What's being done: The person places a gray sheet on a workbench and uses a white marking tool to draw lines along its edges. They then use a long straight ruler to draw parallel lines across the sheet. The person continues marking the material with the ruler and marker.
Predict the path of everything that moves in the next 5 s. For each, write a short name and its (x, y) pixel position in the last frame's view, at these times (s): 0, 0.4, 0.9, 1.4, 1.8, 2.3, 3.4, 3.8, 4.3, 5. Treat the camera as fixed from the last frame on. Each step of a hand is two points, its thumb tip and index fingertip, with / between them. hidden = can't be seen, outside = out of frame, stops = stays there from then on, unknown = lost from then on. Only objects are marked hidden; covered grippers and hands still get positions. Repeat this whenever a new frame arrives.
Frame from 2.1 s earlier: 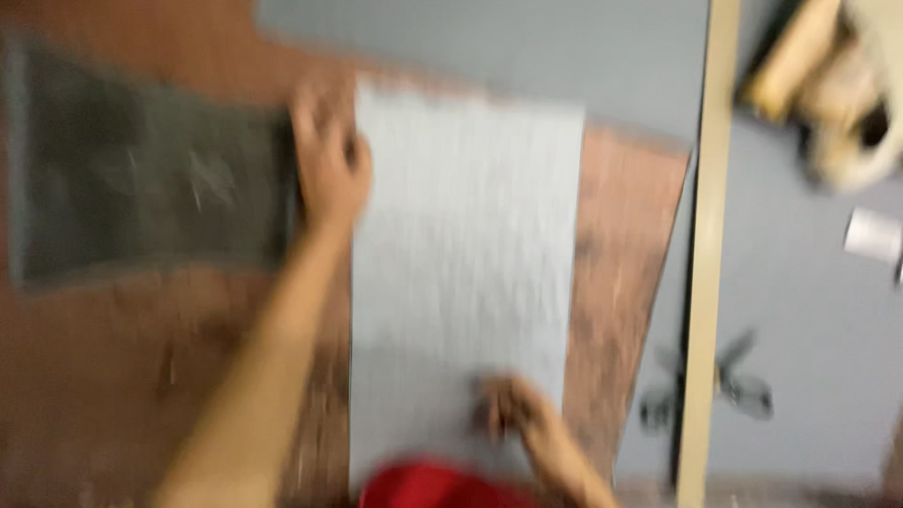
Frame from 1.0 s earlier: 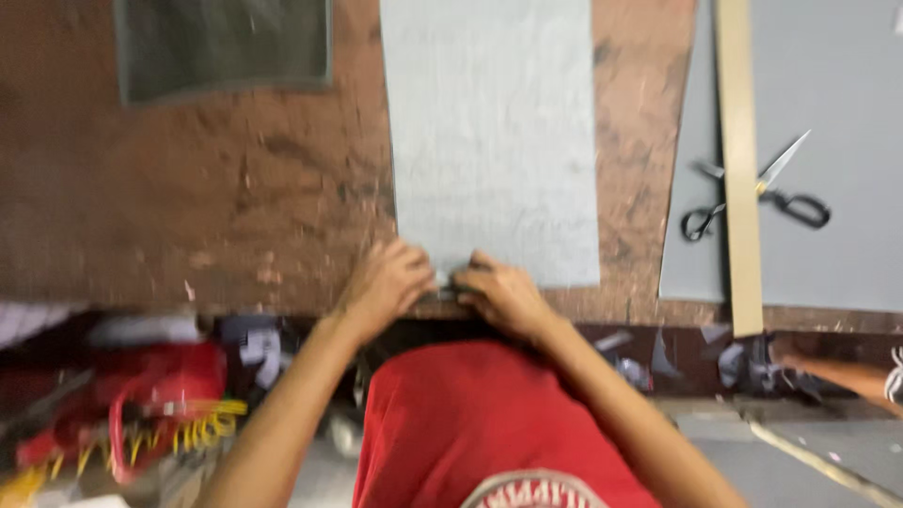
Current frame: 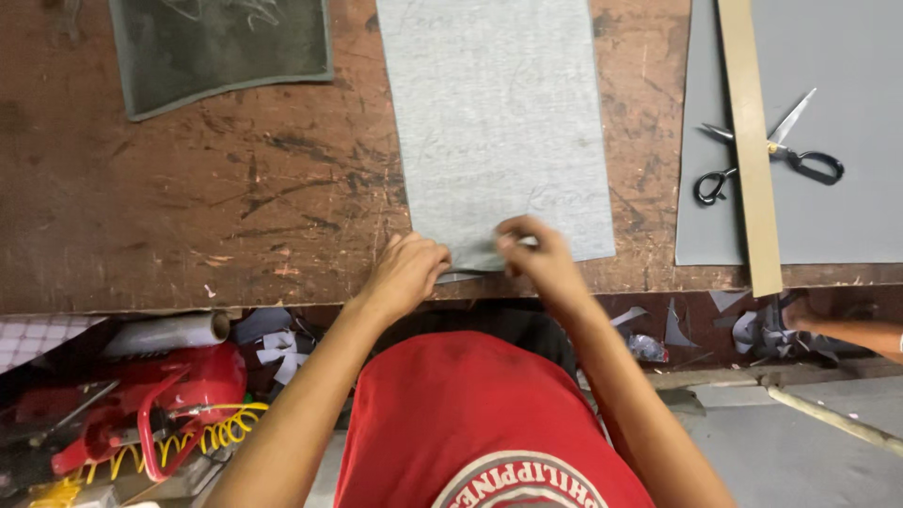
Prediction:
small white marking chalk: (519, 241) (495, 293) (459, 262) (459, 266) (458, 270) (460, 270) hidden hidden (508, 256) (501, 262)
left hand: (443, 264)/(441, 265) (445, 258)/(442, 260) (444, 255)/(443, 256) (443, 258)/(441, 259) (445, 257)/(442, 259) (448, 257)/(443, 259) (446, 257)/(445, 259) (483, 262)/(481, 249) (488, 250)/(486, 250) (488, 244)/(485, 246)
right hand: (498, 252)/(495, 240) (494, 279)/(491, 291) (465, 266)/(465, 256) (464, 267)/(464, 262) (466, 267)/(464, 261) (465, 266)/(464, 262) (507, 262)/(508, 250) (505, 251)/(511, 248) (518, 259)/(515, 243) (511, 260)/(509, 253)

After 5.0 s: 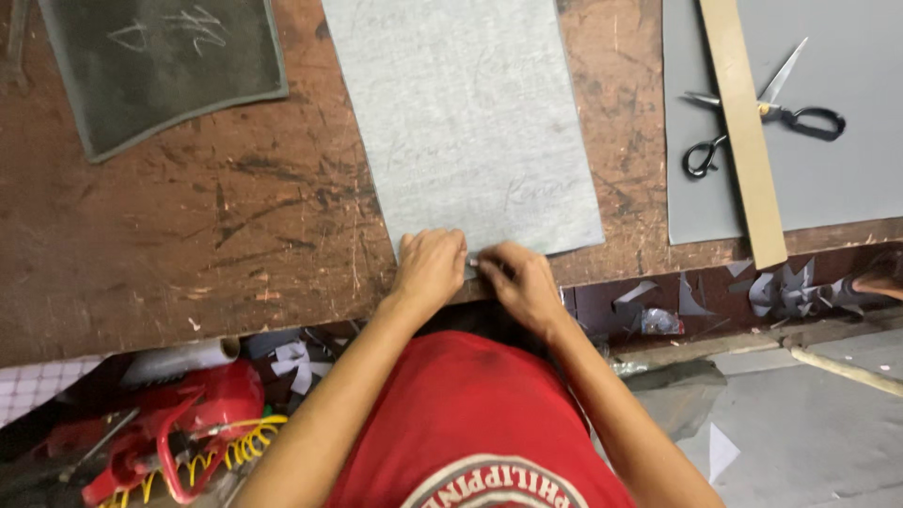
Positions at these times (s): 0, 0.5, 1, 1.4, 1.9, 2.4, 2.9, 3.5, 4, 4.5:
rectangular gray sheet with pale backing: (456, 79) (458, 74) (467, 83) (472, 86) (470, 91) (473, 83) (467, 76) (471, 80) (487, 86) (490, 96)
small white marking chalk: (474, 262) (520, 238) (517, 243) (514, 247) (511, 252) (510, 247) (504, 243) hidden hidden hidden
left hand: (462, 245)/(459, 247) (465, 246)/(462, 246) (476, 249)/(477, 238) (494, 248)/(491, 248) (490, 247)/(491, 249) (492, 247)/(490, 249) (492, 246)/(490, 248) (494, 246)/(490, 249) (507, 247)/(507, 241) (540, 245)/(533, 249)
right hand: (484, 260)/(482, 253) (516, 248)/(506, 237) (517, 247)/(518, 238) (529, 245)/(524, 230) (515, 254)/(515, 247) (516, 252)/(517, 248) (512, 248)/(514, 244) (567, 253)/(561, 237) (560, 243)/(563, 239) (586, 235)/(579, 226)

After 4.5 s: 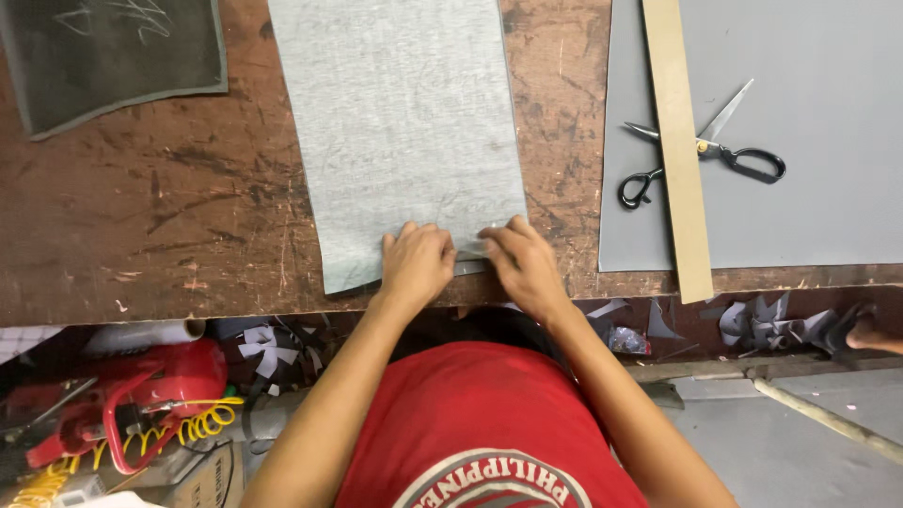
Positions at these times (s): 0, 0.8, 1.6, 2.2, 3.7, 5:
rectangular gray sheet with pale backing: (397, 99) (396, 91) (398, 94) (399, 97) (406, 88) (409, 124)
long tan ruler: (663, 28) (663, 28) (663, 28) (663, 28) (663, 28) outside
small white marking chalk: hidden (464, 261) hidden hidden (522, 251) (723, 196)
left hand: (454, 253)/(448, 256) (453, 254)/(446, 255) (452, 254)/(446, 255) (490, 248)/(484, 238) (494, 242)/(489, 243) (283, 223)/(234, 194)
right hand: (487, 247)/(483, 237) (471, 264)/(470, 258) (510, 248)/(499, 235) (510, 245)/(515, 239) (533, 250)/(530, 243) (678, 201)/(702, 187)

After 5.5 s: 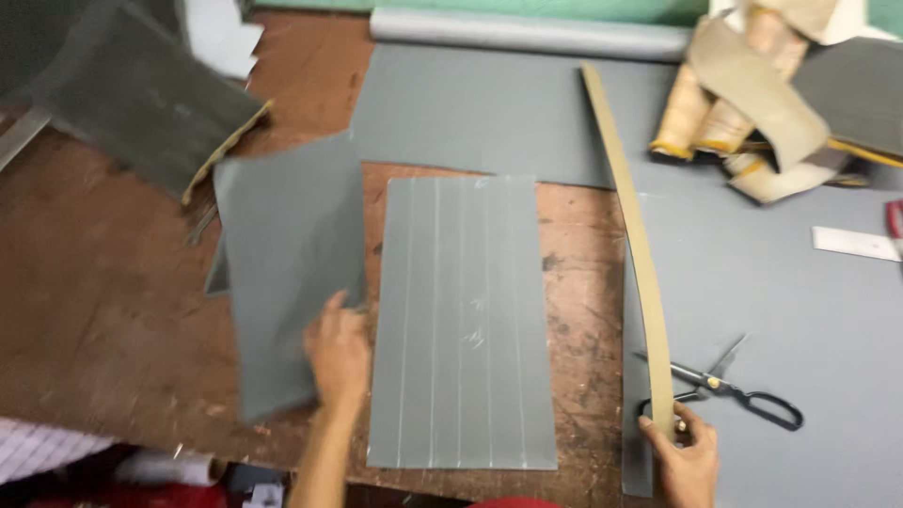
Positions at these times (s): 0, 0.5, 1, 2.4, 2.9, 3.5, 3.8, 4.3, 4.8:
gray sheet with curved, notched edges: (293, 271) (473, 356) (443, 323) (436, 286) stops
long tan ruler: (636, 240) (659, 255) (509, 271) (473, 294) (471, 288) (465, 297) (465, 294) (462, 289) (456, 287)
small white marking chalk: (680, 425) (704, 461) hidden (544, 490) (540, 499) hidden hidden hidden (465, 233)
left hand: (360, 321)/(364, 315) (541, 418)/(534, 385) (466, 347)/(463, 307) (463, 253)/(452, 229) (459, 254)/(452, 230) (458, 263)/(447, 234) (459, 262)/(449, 235) (463, 266)/(450, 235) (459, 300)/(451, 239)
right hand: (646, 425)/(674, 411) (658, 459)/(693, 443) (554, 496)/(589, 465) (503, 506)/(537, 471) outside/(533, 482) outside outside/(534, 506) outside/(550, 496) (468, 239)/(472, 235)

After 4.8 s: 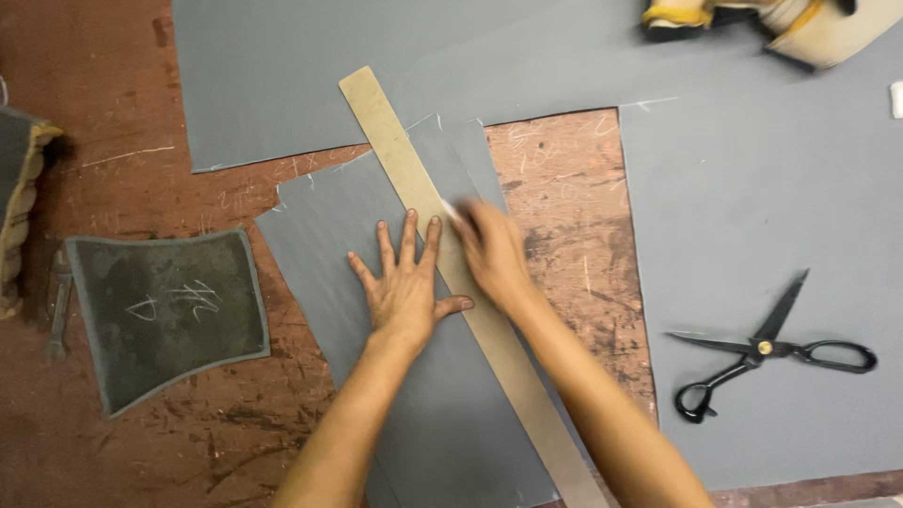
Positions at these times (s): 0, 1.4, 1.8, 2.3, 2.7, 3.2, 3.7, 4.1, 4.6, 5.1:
long tan ruler: (463, 282) (480, 287) (471, 288) (472, 313) (464, 315) (451, 303) (446, 301) (453, 305) stops
small white marking chalk: (451, 210) (663, 505) outside outside outside outside outside outside outside outside
left hand: (475, 312)/(433, 217) (468, 274)/(426, 198) (439, 282)/(401, 239) (447, 286)/(421, 244) (435, 294)/(414, 252) (434, 290)/(412, 249) (434, 295)/(412, 253) (437, 290)/(414, 249) stops
right hand: (461, 220)/(464, 206) outside/(654, 506) outside outside outside outside outside outside outside outside

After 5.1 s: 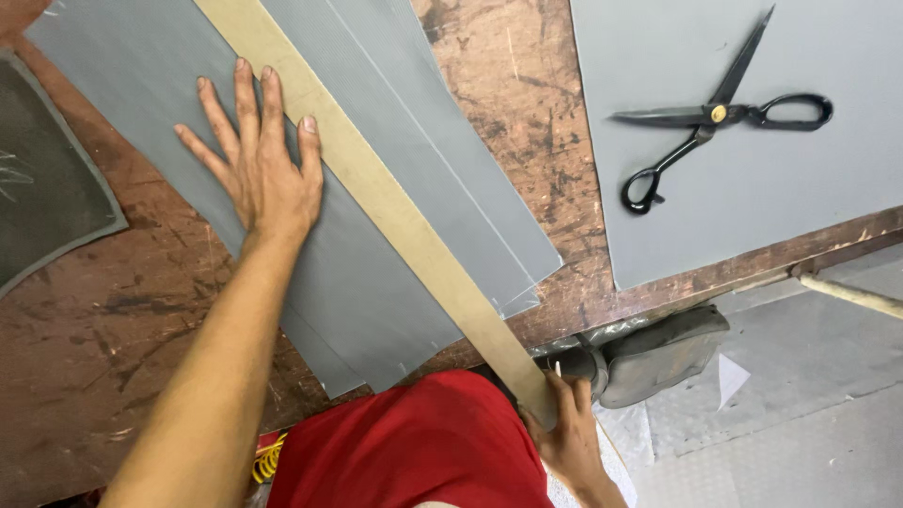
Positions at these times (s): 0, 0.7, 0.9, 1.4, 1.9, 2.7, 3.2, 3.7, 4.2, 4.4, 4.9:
long tan ruler: (343, 148) (335, 146) (327, 147) (311, 130) (297, 124) (300, 114) (329, 126) (355, 117) (317, 162) (318, 163) (308, 146)
small white marking chalk: (557, 370) (568, 366) (580, 334) (297, 61) outside hidden hidden (558, 356) (559, 373) (556, 373) (548, 381)
left hand: (312, 120)/(272, 70) (309, 127)/(269, 77) (308, 135)/(266, 83) (246, 47)/outside (248, 65)/(221, 20) (247, 49)/(219, 4) (250, 17)/outside (219, 105)/(157, 42) (232, 107)/(194, 54) (232, 104)/(194, 49) (249, 101)/(214, 51)
right hand: (524, 409)/(550, 368) (532, 409)/(561, 373) (551, 357)/(562, 335) (311, 79)/(302, 45) outside (338, 107)/(316, 79) (559, 370)/(549, 349) (524, 395)/(549, 360) (524, 407)/(550, 374) (516, 412)/(543, 370) (513, 423)/(539, 377)

